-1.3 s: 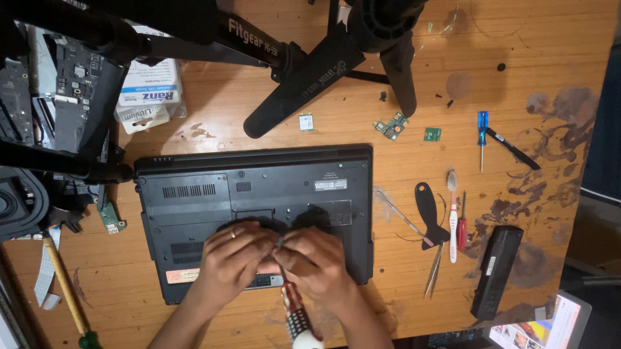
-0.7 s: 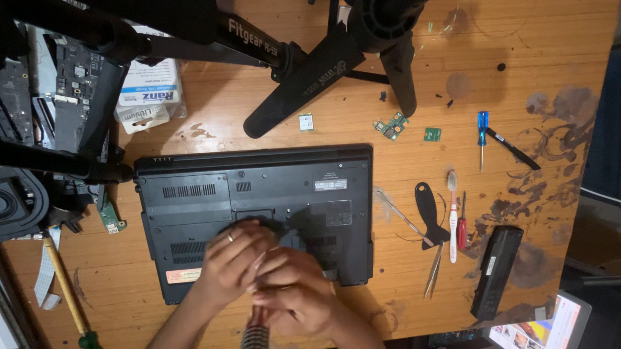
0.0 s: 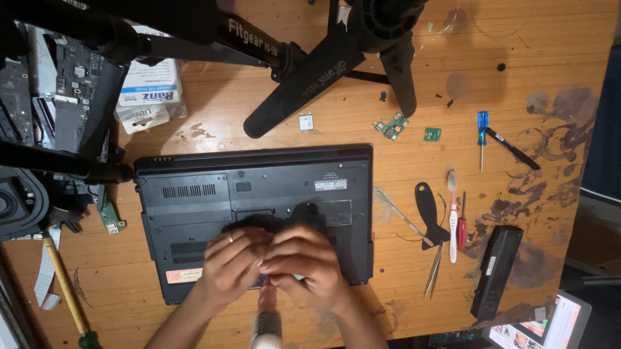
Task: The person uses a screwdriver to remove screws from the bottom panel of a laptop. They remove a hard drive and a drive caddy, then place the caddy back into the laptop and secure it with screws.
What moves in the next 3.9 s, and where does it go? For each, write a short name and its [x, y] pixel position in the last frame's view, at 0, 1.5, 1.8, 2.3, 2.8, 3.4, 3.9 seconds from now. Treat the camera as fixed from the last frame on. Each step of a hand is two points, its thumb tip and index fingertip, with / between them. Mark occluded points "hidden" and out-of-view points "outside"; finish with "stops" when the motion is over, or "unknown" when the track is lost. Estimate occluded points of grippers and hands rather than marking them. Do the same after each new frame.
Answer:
stars-and-stripes screwdriver: [268, 299] [269, 306] [292, 300] [261, 302] [274, 304] [267, 297] [267, 304]
left hand: [269, 252]/[265, 249] [274, 257]/[265, 252] [274, 253]/[272, 249] [277, 257]/[268, 252] [269, 258]/[269, 246] [272, 253]/[265, 250] [280, 268]/[259, 251]
right hand: [268, 277]/[269, 271] [263, 277]/[269, 265] [259, 284]/[266, 271] [262, 277]/[269, 260] [277, 265]/[273, 261] [270, 284]/[271, 275] [261, 277]/[262, 273]

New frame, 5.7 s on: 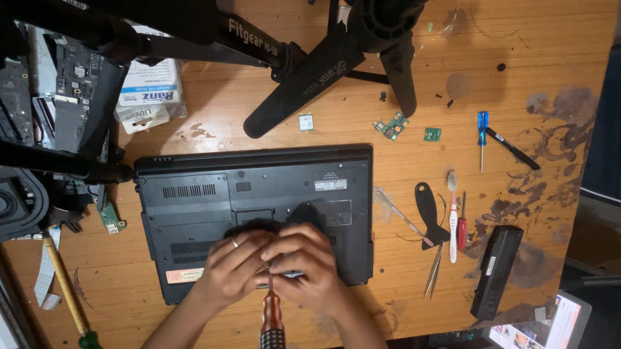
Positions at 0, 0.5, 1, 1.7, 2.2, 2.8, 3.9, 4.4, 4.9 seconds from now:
stars-and-stripes screwdriver: [272, 306] [266, 309] [266, 302] [254, 303] [264, 295] [274, 302] [309, 296] [328, 305] [304, 326]
left hand: [281, 267]/[271, 250] [280, 265]/[271, 245] [270, 249]/[273, 243] [269, 249]/[271, 243] [264, 247]/[271, 244] [274, 259]/[267, 246] [227, 240]/[231, 236] [143, 209]/[143, 207] [139, 208]/[141, 206]
right hand: [258, 277]/[274, 265] [256, 282]/[259, 269] [258, 267]/[263, 262] [260, 262]/[262, 261] [264, 258]/[263, 259] [261, 260]/[272, 259] [269, 274]/[268, 255] [275, 272]/[274, 260] [279, 297]/[278, 296]

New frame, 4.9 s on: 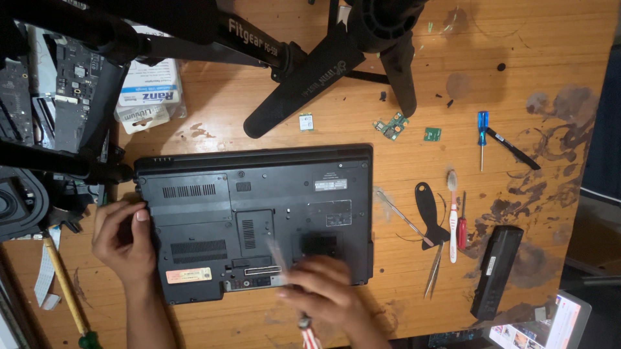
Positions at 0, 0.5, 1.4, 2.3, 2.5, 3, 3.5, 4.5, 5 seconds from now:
stars-and-stripes screwdriver: [306, 326] [413, 321] [316, 272] [364, 283] [349, 273] [313, 302] [356, 239] [296, 270] [292, 268]
left hand: [140, 208]/[142, 207] [142, 207]/[143, 207] [141, 208]/[143, 207] [252, 202]/[254, 199] [258, 183]/[258, 180] [258, 184]/[258, 180] [258, 185]/[258, 183] [295, 231]/[289, 227] [286, 229]/[293, 233]
right hand: [280, 297]/[280, 297] [392, 310]/[387, 298] [284, 240]/[295, 235] [316, 239]/[316, 236] [311, 240]/[309, 236] [287, 249]/[287, 237] [320, 223]/[314, 224] [282, 253]/[297, 236] [280, 256]/[294, 251]

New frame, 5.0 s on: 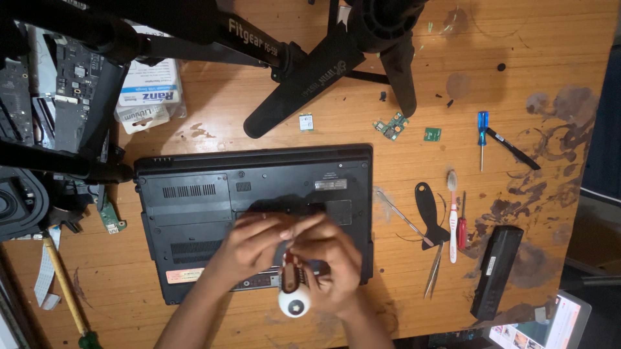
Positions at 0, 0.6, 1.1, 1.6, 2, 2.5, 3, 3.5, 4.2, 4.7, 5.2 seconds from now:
stars-and-stripes screwdriver: [292, 269] [299, 277] [307, 279] [295, 266] [308, 264] [310, 269] [305, 275] [362, 251] [324, 271] [335, 278] [391, 234]
left hand: [286, 229]/[293, 233] [300, 240]/[288, 235] [287, 231]/[288, 237] [298, 233]/[293, 230] [287, 229]/[291, 231] [298, 230]/[290, 231] [301, 236]/[282, 230] [270, 226]/[277, 218] [293, 230]/[293, 227] [296, 237]/[297, 224] [300, 239]/[298, 220]
right hand: [280, 257]/[294, 251] [281, 250]/[290, 246] [284, 262]/[295, 249] [275, 264]/[293, 244] [286, 248]/[289, 238] [287, 258]/[294, 246] [290, 251]/[295, 241] [335, 239]/[332, 230] [299, 259]/[301, 244] [315, 261]/[313, 248] [394, 260]/[395, 250]

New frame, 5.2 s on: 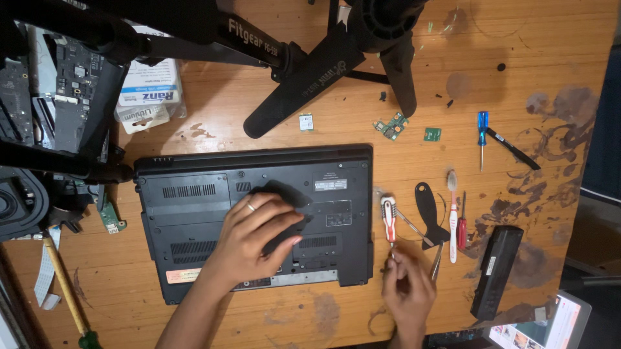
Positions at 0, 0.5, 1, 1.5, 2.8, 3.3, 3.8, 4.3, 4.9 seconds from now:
stars-and-stripes screwdriver: [391, 235] [391, 234] [391, 234] [391, 234] [391, 234] [402, 228] [427, 226] stops
thin metal pry tool: [406, 219] [411, 215] [338, 253] [309, 224] [333, 227] [437, 241] [386, 207] [378, 210] [419, 200]
silver optical drive caddy: hidden hidden hidden hidden [370, 198] [370, 198] [370, 198] [372, 198] [389, 199]
left hand: [300, 239]/[298, 221] [274, 204]/[274, 197] [269, 195]/[271, 188] [273, 196]/[274, 188] [267, 197]/[273, 188] [274, 196]/[275, 189] stops
right hand: [394, 260]/[395, 251] [431, 232]/[429, 228] [316, 241]/[314, 240] [287, 213]/[302, 214] [310, 227]/[312, 220] [422, 236]/[407, 228] [376, 213]/[372, 208] [373, 219]/[376, 205] [410, 211]/[421, 196]

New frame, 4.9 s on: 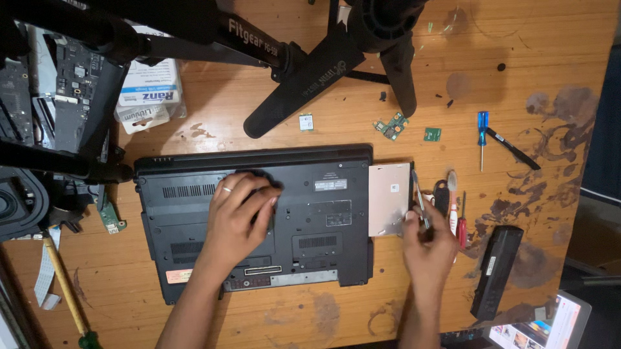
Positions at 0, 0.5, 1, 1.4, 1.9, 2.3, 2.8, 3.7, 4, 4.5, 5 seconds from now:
thin metal pry tool: [420, 202] [420, 205] [447, 200] [471, 231] [349, 310] [377, 265] [363, 271] [367, 268] stops
silver optical drive caddy: [390, 200] [394, 200] [405, 199] [431, 215] [315, 247] [325, 212] stops
pink and white toothbrush: [453, 215] [453, 215] [474, 207] [475, 224] stops
left hand: [274, 199]/[275, 192] [272, 200]/[274, 193] [270, 200]/[273, 193] [269, 202]/[272, 197] [265, 221]/[264, 179] [273, 216]/[267, 179] [269, 215]/[272, 191] stops
right hand: [411, 212]/[422, 197] [408, 210]/[421, 191] [434, 216]/[436, 205] [458, 240]/[467, 228] [363, 287]/[372, 287] [377, 235]/[379, 224] [352, 243]/[363, 225] stops

